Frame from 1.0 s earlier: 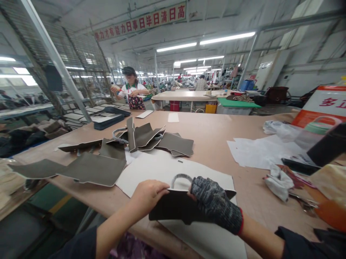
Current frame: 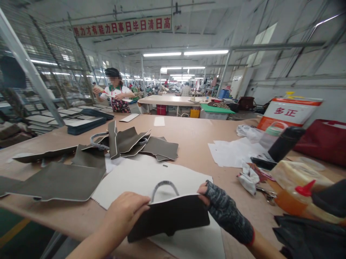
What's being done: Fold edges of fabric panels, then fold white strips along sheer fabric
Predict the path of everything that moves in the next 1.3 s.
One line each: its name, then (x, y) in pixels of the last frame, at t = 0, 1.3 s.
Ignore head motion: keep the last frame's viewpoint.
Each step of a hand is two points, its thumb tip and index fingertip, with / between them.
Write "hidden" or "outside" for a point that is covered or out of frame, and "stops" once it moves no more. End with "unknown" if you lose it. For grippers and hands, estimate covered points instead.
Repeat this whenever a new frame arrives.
dark olive fabric panel with handle: (170, 217) (174, 243)
left hand: (147, 205)/(151, 203) (172, 224)/(175, 194)
right hand: (205, 194)/(201, 196) (191, 219)/(188, 215)

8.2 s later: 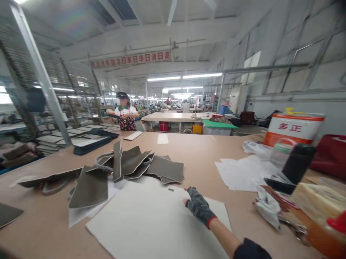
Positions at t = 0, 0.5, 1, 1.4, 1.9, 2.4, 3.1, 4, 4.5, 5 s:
dark olive fabric panel with handle: (165, 169) (158, 164) (160, 233) (155, 241) outside outside outside outside outside outside
dark olive fabric panel with handle: (167, 180) (160, 170) (173, 233) stops
right hand: (187, 200)/(185, 190) (172, 169)/(171, 167) (187, 236)/(182, 224) (181, 231)/(177, 237) outside outside outside outside (168, 258)/outside outside

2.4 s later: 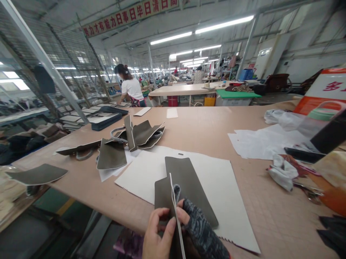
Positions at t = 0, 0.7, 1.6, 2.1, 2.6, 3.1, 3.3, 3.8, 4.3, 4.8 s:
dark olive fabric panel with handle: (173, 223) (165, 228) (154, 230) (158, 225) (155, 225) (154, 253) (160, 257) outside (169, 258) (170, 258)
left hand: (172, 219)/(168, 213) (165, 211)/(165, 222) (153, 204)/(151, 211) (138, 205)/(135, 211) (154, 203)/(151, 211) (136, 217)/(147, 205) (140, 223)/(150, 219) (146, 233)/(156, 233) (148, 234)/(151, 238) (148, 233)/(145, 247)
right hand: (177, 207)/(177, 214) (170, 210)/(169, 221) (163, 232)/(162, 229) (178, 204)/(179, 211) (168, 234)/(164, 224) (183, 237)/(180, 239) (187, 230)/(184, 237) (188, 228)/(183, 234) (200, 231)/(180, 227) (201, 232)/(185, 228)

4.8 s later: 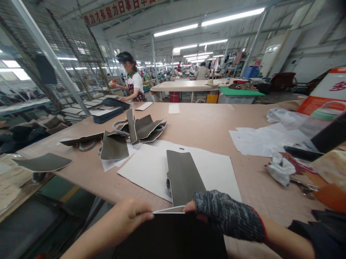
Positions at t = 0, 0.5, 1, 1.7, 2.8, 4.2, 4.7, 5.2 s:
dark olive fabric panel with handle: (172, 236) (181, 237) (176, 237) (171, 232) (188, 236) (186, 240) (180, 241) (175, 248)
left hand: (152, 215)/(149, 227) (170, 218)/(174, 219) (167, 214)/(168, 222) (158, 209)/(156, 221) (177, 221)/(183, 224) (180, 210)/(180, 225) (170, 218)/(167, 233) (157, 227)/(158, 236)
right hand: (201, 216)/(186, 213) (193, 214)/(179, 212) (191, 232)/(176, 209) (196, 213)/(186, 206) (186, 200)/(185, 199) (181, 211)/(184, 212) (192, 206)/(189, 201) (193, 215)/(199, 226)

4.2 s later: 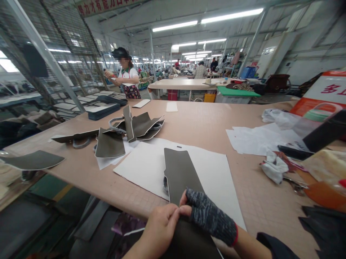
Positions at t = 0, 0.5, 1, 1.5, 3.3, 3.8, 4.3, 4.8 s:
dark olive fabric panel with handle: (183, 239) (177, 240) (172, 248) (169, 253) hidden hidden hidden hidden
dark olive fabric panel with handle: (181, 174) (181, 174) (181, 174) (181, 174) (192, 194) (176, 195) (178, 199) (183, 197)
left hand: (178, 209)/(177, 224) (167, 217)/(164, 233) (154, 227)/(154, 236) (150, 230)/(149, 237) (174, 191)/(174, 188) unknown
right hand: (179, 210)/(182, 211) (190, 204)/(186, 199) (190, 214)/(196, 225) (190, 224)/(194, 228) (231, 194)/(223, 187) (194, 207)/(192, 191) (203, 195)/(198, 200) (199, 193)/(199, 201)

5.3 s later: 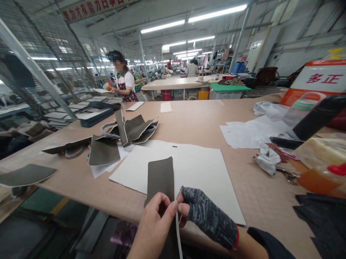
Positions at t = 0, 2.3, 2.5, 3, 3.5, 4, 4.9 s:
dark olive fabric panel with handle: (162, 205) (156, 220) (160, 217) (159, 218) (175, 231) (179, 233) (176, 234)
left hand: (175, 202)/(169, 215) (158, 219)/(155, 230) (159, 218)/(155, 231) (164, 209)/(163, 223) (153, 209)/(162, 198) (154, 212)/(161, 206) (152, 220)/(158, 216)
right hand: (176, 205)/(177, 210) (175, 210)/(176, 217) (179, 200)/(180, 206) (178, 220)/(175, 216) (187, 208)/(185, 211) (188, 203)/(186, 205) (193, 207)/(193, 209)

